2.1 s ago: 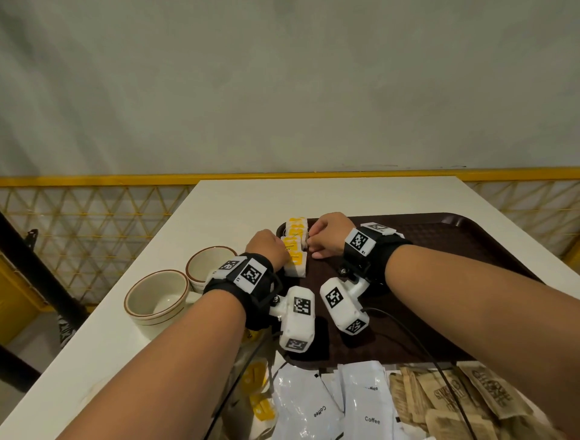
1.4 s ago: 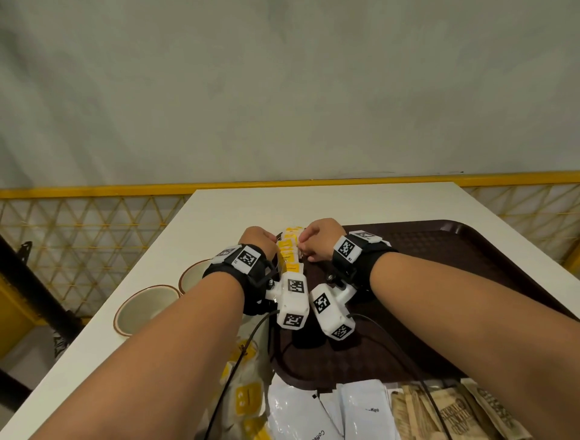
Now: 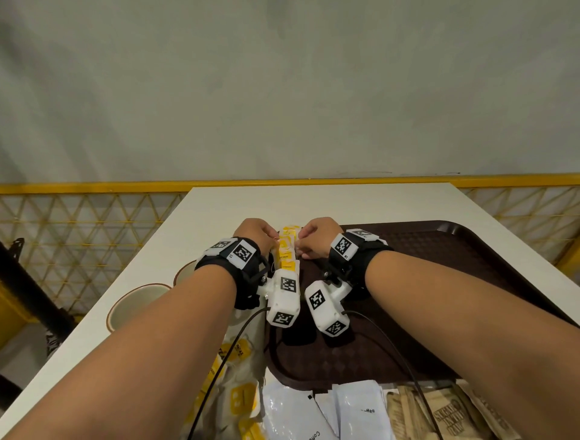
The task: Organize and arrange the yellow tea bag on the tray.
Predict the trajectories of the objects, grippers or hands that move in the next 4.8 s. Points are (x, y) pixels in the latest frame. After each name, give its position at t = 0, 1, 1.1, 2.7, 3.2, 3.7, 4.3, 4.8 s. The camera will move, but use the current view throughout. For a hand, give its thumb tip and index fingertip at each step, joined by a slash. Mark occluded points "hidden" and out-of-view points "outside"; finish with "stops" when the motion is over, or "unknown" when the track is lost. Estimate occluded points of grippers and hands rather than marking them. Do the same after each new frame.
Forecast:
left hand: (276, 243)/(280, 241) (279, 232)/(273, 224) (281, 232)/(275, 226) (279, 230)/(272, 232) (277, 230)/(276, 227) (276, 229)/(272, 231) (280, 222)/(279, 224) (279, 222)/(279, 224)
right hand: (297, 244)/(299, 241) (305, 237)/(298, 235) (307, 236)/(302, 233) (293, 241)/(296, 234) (291, 237)/(291, 230) (290, 237)/(291, 229) (290, 238)/(293, 226) (297, 241)/(291, 232)

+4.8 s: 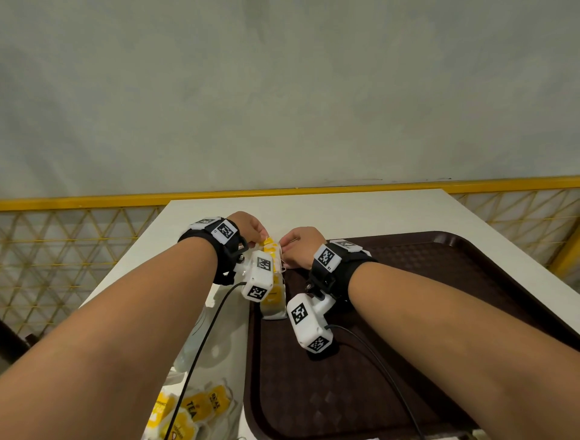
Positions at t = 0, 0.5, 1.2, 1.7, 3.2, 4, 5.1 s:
left hand: (263, 238)/(264, 240) (255, 253)/(250, 250) (258, 254)/(255, 255) (265, 272)/(258, 267) (264, 276)/(250, 281) (240, 236)/(246, 260) (237, 244)/(253, 263)
right hand: (284, 260)/(277, 250) (288, 259)/(286, 252) (281, 276)/(281, 271) (285, 283)/(282, 276) (281, 315)/(287, 295) (266, 281)/(267, 271) (296, 279)/(290, 274)

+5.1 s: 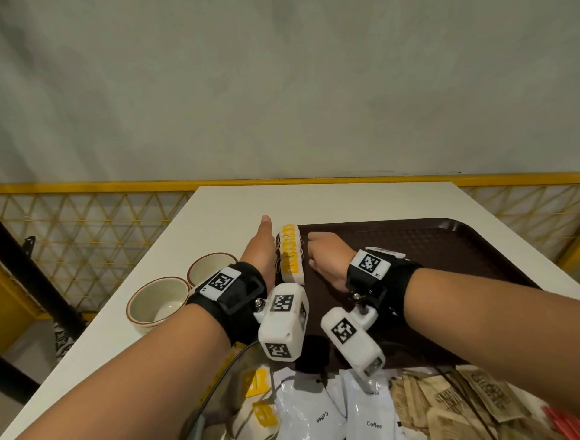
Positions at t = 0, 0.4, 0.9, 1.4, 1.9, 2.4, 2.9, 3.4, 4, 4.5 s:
white tea bag with yellow tag: hidden hidden hidden hidden (187, 364) (319, 298) (329, 323) (342, 326) (330, 329) (340, 331)
small bunch of yellow-tagged tea bags: hidden hidden hidden hidden (243, 344) (349, 323) (390, 350) (397, 362) (405, 335) (410, 348)
left hand: (267, 219)/(278, 237) (274, 222)/(286, 242) (280, 217)/(295, 229) outside/(206, 408) (198, 369)/(196, 363) (324, 290)/(330, 295) (334, 318)/(339, 323) (342, 325)/(354, 327) (315, 311)/(317, 307) (324, 316)/(313, 307)
right hand: (314, 251)/(308, 248) (308, 265)/(294, 272) (281, 294)/(269, 289) outside/(216, 404) (239, 337)/(226, 331) (349, 271)/(306, 276) (367, 317)/(374, 306) (374, 316)/(351, 334) (386, 315)/(390, 317) (387, 316)/(395, 328)

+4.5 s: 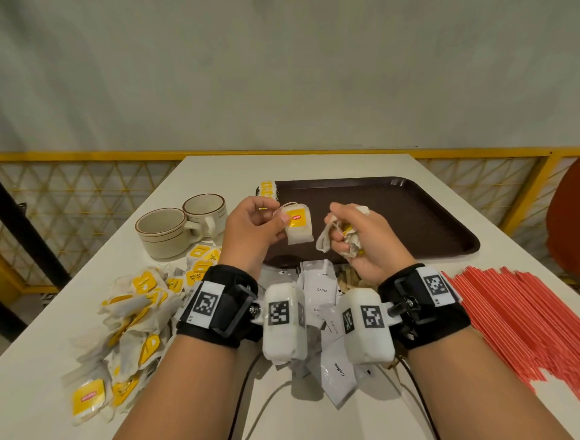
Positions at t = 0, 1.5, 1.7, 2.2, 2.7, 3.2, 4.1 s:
white tea bag with yellow tag: (297, 223) (304, 222) (298, 223) (297, 227) (297, 224) (294, 231) (290, 242)
small bunch of yellow-tagged tea bags: (343, 230) (326, 234) (318, 234) (325, 239) (325, 228) (317, 241) (338, 230)
left hand: (286, 215)/(278, 205) (310, 221)/(316, 223) (298, 219)/(308, 218) (292, 218)/(295, 221) (298, 222)/(303, 219) (298, 224)/(306, 237) (293, 221)/(298, 227)
right hand: (329, 211)/(334, 217) (331, 217)/(316, 209) (322, 224)/(310, 212) (326, 216)/(315, 221) (313, 232)/(315, 225) (299, 243)/(295, 239) (319, 223)/(321, 217)

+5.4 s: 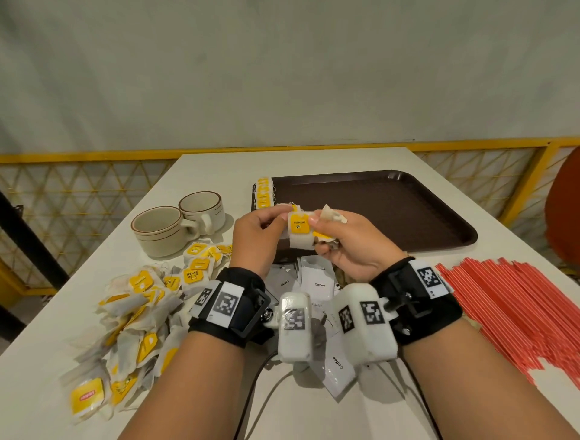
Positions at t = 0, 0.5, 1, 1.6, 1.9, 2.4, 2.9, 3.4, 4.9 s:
white tea bag with yellow tag: (292, 218) (308, 220) (302, 227) (287, 217) (284, 213) (281, 213) (268, 202) (267, 209) (266, 209)
small bunch of yellow-tagged tea bags: (320, 227) (332, 224) (319, 227) (324, 225) (308, 228) (293, 221) (295, 222) (270, 230) (271, 234)
left hand: (288, 212)/(296, 205) (310, 225)/(321, 222) (311, 228)/(309, 226) (282, 212)/(288, 218) (278, 210)/(285, 214) (280, 212)/(286, 210) (262, 205)/(264, 195) (255, 207)/(262, 205) (255, 206)/(262, 203)
right hand: (310, 217)/(302, 215) (318, 213)/(316, 213) (322, 215)/(309, 206) (318, 224)/(332, 201) (307, 229)/(302, 195) (287, 209)/(287, 195) (291, 210)/(288, 208) (278, 200)/(277, 201) (269, 211)/(272, 205)

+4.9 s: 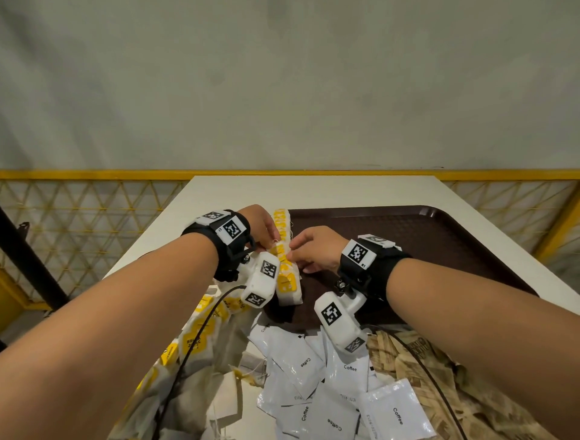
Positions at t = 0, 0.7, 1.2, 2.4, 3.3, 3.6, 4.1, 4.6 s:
left hand: (270, 248)/(278, 245) (278, 242)/(283, 237) (274, 240)/(270, 241) (274, 274)/(281, 269) (282, 263)/(279, 261) (272, 260)/(275, 254) (281, 280)/(268, 264) (273, 268)/(271, 257)
right hand: (286, 257)/(290, 249) (296, 261)/(295, 252) (293, 258)/(293, 250) (304, 267)/(299, 262) (295, 297)/(297, 276) (289, 290)/(297, 269) (297, 288)/(291, 283) (298, 281)/(287, 272)

